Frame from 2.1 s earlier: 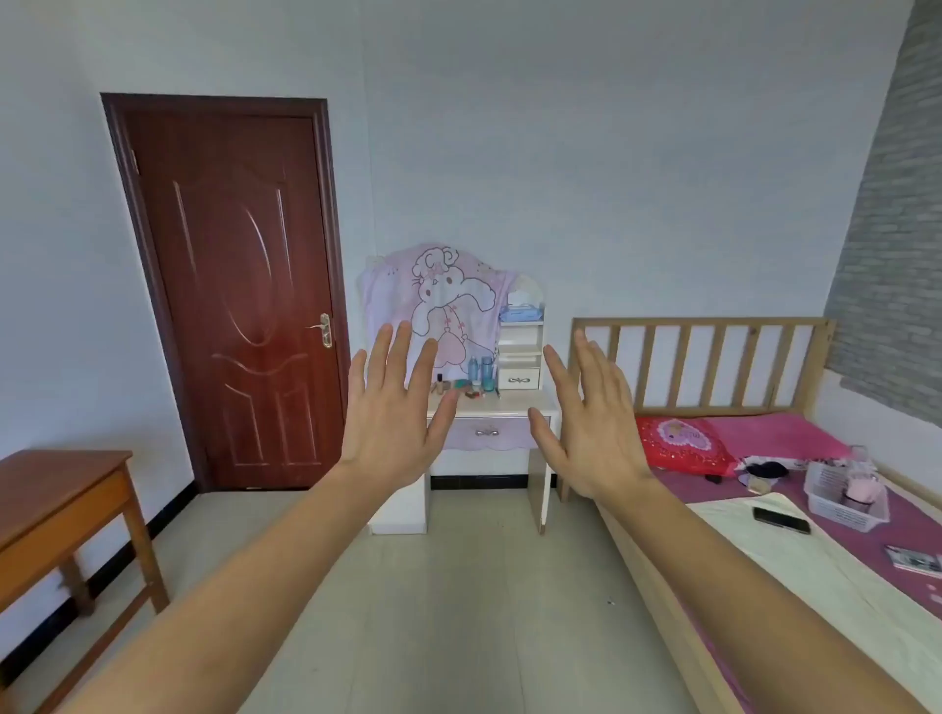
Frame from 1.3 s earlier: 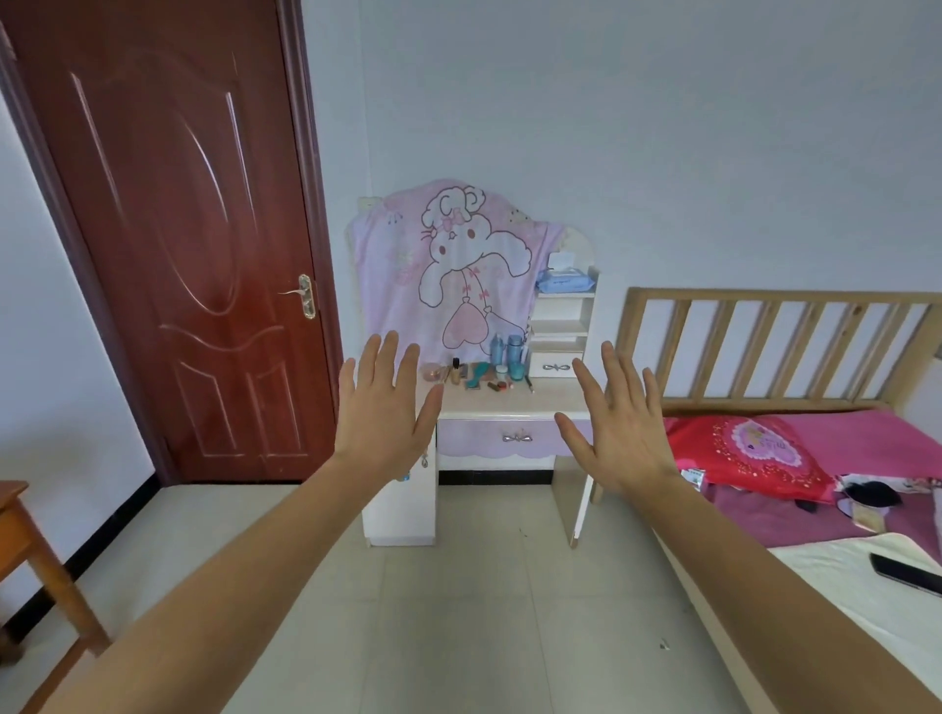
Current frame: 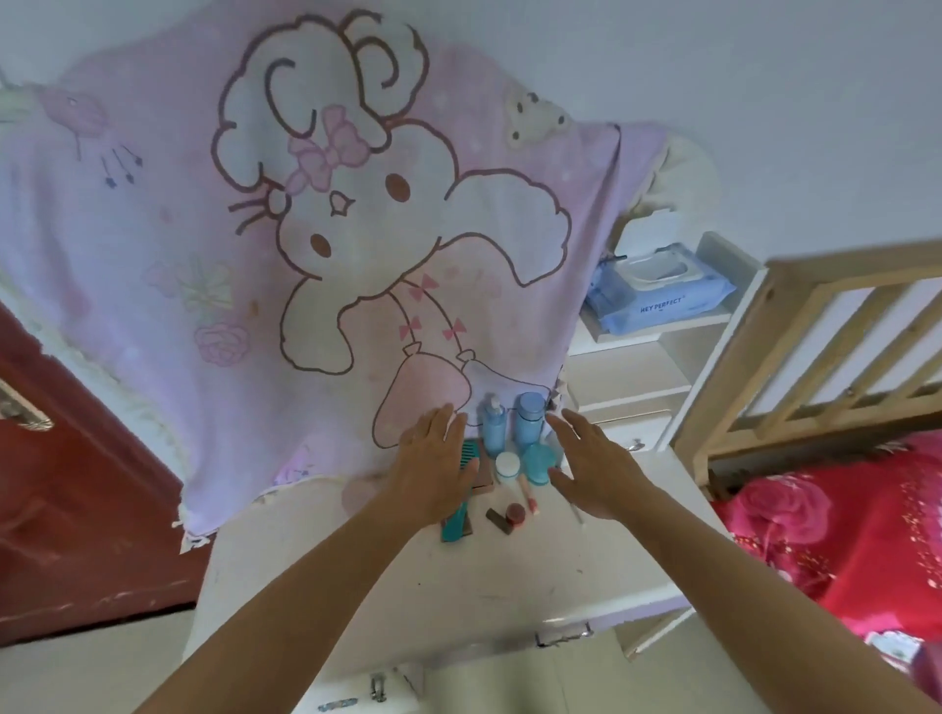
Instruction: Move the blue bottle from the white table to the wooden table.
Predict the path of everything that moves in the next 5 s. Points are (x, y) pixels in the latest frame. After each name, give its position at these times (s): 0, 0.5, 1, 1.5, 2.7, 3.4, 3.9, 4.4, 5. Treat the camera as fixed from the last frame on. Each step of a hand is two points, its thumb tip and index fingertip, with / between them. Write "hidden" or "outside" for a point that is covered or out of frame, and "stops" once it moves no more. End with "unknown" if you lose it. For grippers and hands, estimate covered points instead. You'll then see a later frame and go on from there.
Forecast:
blue pump bottle: (493, 424) (493, 424) (492, 434) (446, 419) hidden hidden hidden hidden hidden
blue bottle with wide cap: (528, 420) (528, 420) (526, 427) (509, 398) hidden hidden hidden hidden hidden
left hand: (476, 453)/(463, 409) (490, 431)/(483, 400) (498, 436)/(492, 417) (456, 421)/(437, 403) unknown
right hand: (548, 467)/(551, 411) (523, 440)/(524, 390) (523, 433)/(527, 404) (498, 407)/(508, 374) unknown

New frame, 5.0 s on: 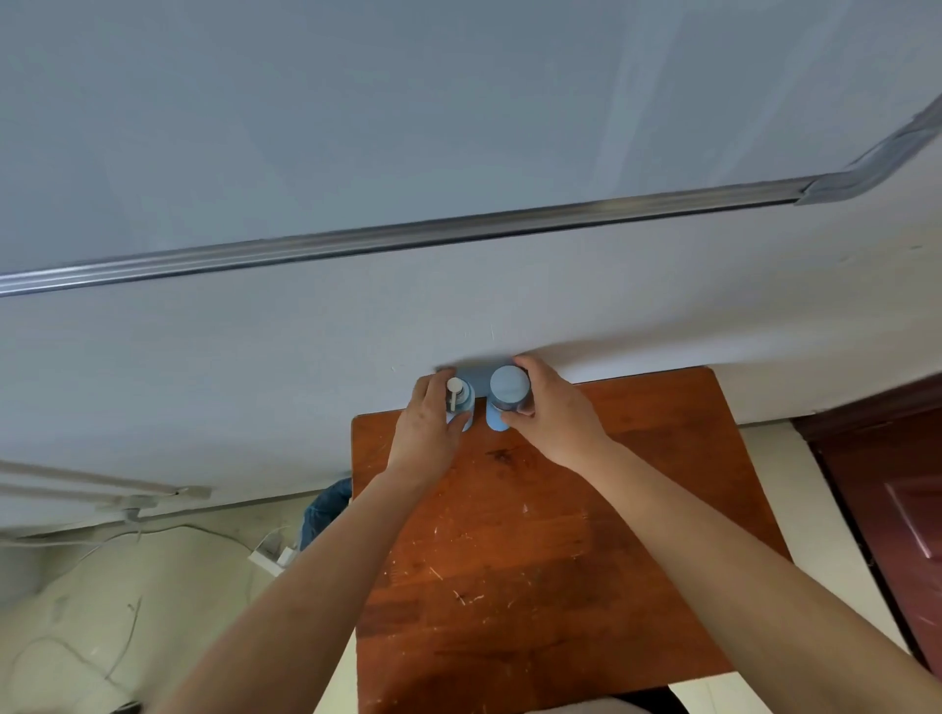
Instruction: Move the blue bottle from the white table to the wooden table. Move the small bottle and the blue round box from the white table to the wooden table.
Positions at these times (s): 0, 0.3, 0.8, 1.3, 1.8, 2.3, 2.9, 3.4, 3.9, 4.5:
left hand: (465, 413)/(451, 372) (432, 414)/(425, 373) (664, 452)/(634, 376) unknown
right hand: (500, 413)/(510, 364) (568, 394)/(574, 357) (841, 516)/(895, 466) unknown

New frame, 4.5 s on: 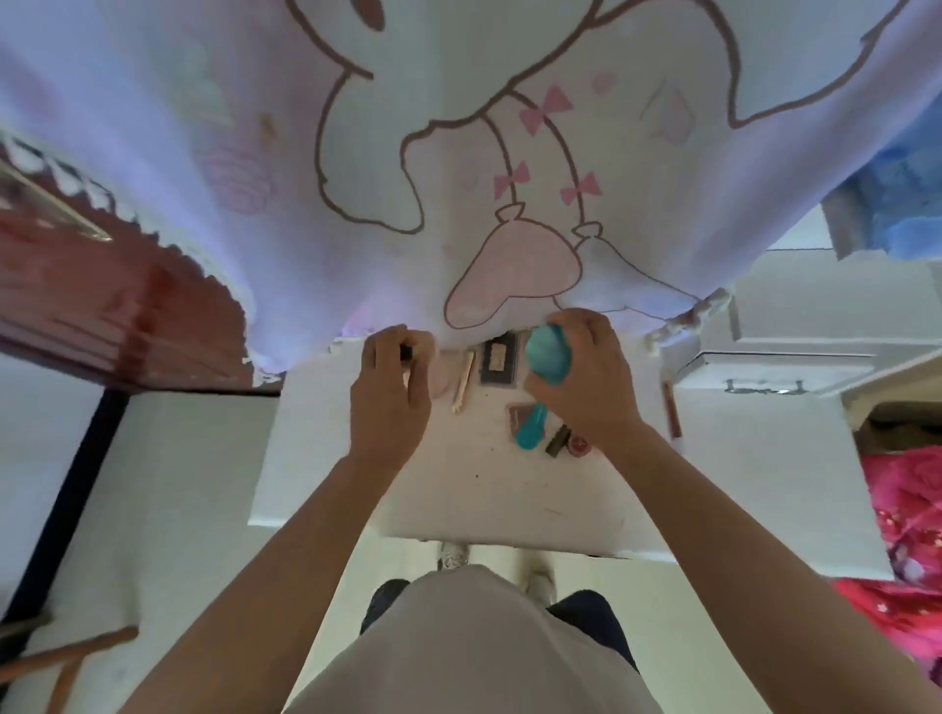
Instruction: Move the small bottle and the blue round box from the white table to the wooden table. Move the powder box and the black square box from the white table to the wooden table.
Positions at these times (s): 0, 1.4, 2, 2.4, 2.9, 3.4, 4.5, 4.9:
small beige bottle with black cap: (406, 355) outside outside outside outside outside hidden hidden
teal round jar: (549, 352) outside outside outside outside outside hidden hidden
left hand: (421, 356)/(412, 338) outside outside outside outside outside outside outside
right hand: (529, 383)/(550, 327) outside outside outside outside outside outside outside

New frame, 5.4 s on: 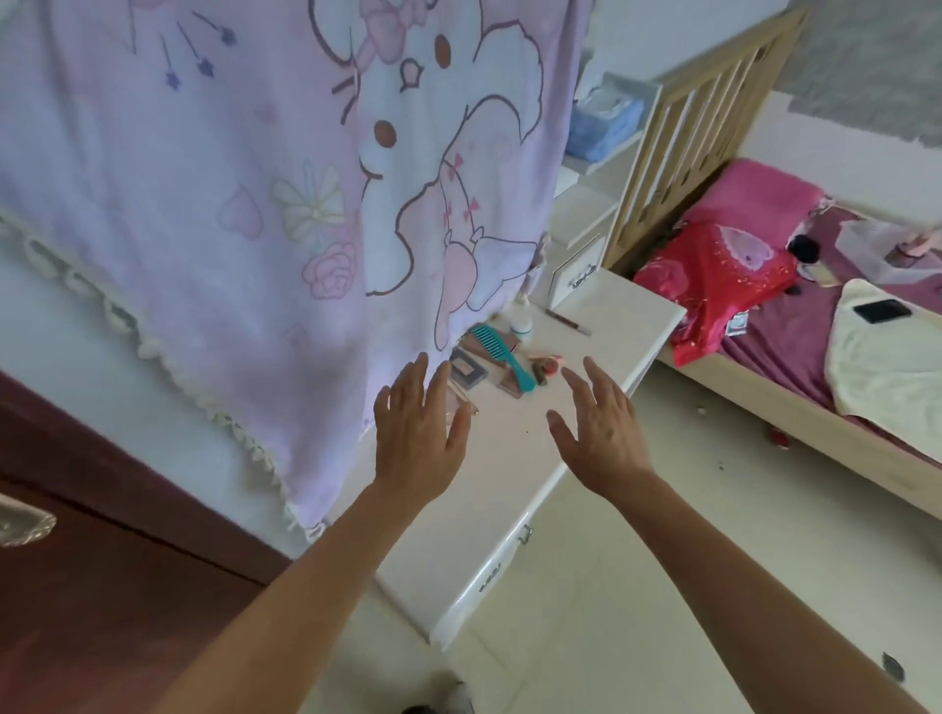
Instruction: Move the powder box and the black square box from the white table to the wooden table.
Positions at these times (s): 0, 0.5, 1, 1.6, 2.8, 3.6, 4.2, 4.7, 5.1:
round pink powder box: hidden hidden hidden (442, 397) (449, 417) hidden hidden hidden hidden
black rectangular box: (465, 368) (465, 368) (465, 368) (465, 368) (465, 367) outside hidden hidden hidden
left hand: (462, 405)/(444, 371) (491, 346)/(473, 328) (474, 374)/(448, 366) (466, 418)/(443, 400) (463, 427)/(422, 418) unknown
right hand: (553, 414)/(568, 368) (547, 339)/(549, 313) (504, 335)/(491, 319) (480, 389)/(468, 373) (489, 380)/(445, 341) outside unknown

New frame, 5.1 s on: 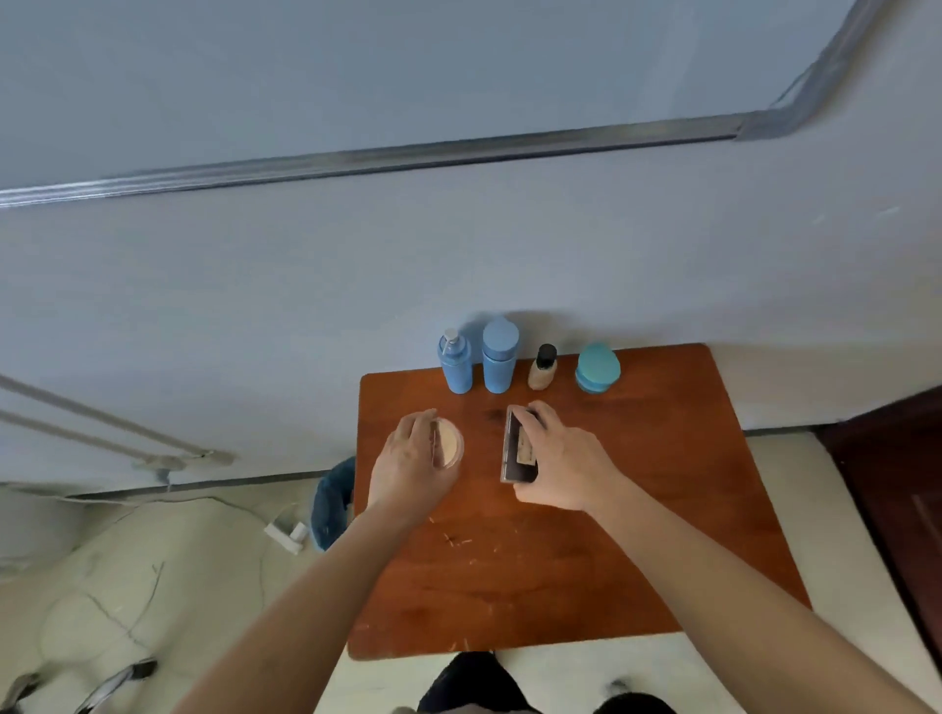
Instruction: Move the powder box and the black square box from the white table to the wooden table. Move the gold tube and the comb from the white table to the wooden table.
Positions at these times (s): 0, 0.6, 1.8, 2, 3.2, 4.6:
black rectangular box: (520, 445) (495, 438) hidden hidden hidden (495, 440)
right hand: (511, 484)/(516, 401) (479, 473)/(495, 405) unknown

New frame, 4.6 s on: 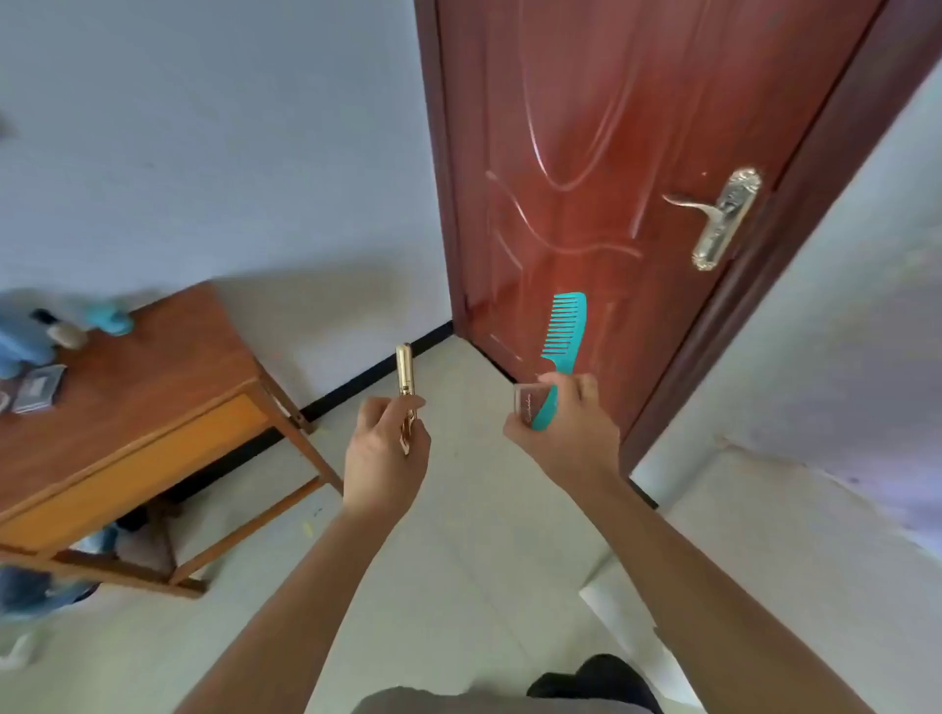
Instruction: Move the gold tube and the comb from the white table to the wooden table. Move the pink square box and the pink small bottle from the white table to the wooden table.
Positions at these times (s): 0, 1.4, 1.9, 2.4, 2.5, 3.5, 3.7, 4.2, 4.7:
gold tube: (405, 386) (33, 360) (64, 362) (35, 342) (35, 342) hidden hidden hidden hidden
teal comb: (559, 353) (106, 324) (125, 337) (136, 344) (136, 344) hidden hidden hidden hidden
small pink square compact: (530, 403) (93, 351) (107, 368) (111, 369) (111, 369) hidden hidden hidden hidden
left hand: (416, 425)/(419, 401) (43, 376)/(51, 368) (74, 382)/(84, 375) (62, 362)/(63, 353) (66, 346)/(66, 333) (516, 532)/(549, 477) (740, 619)/(770, 566) outside outside
right hand: (513, 420)/(544, 385) (72, 360)/(100, 334) (83, 375)/(122, 351) (110, 349)/(146, 334) (127, 336)/(160, 318) (608, 709)/outside outside outside outside

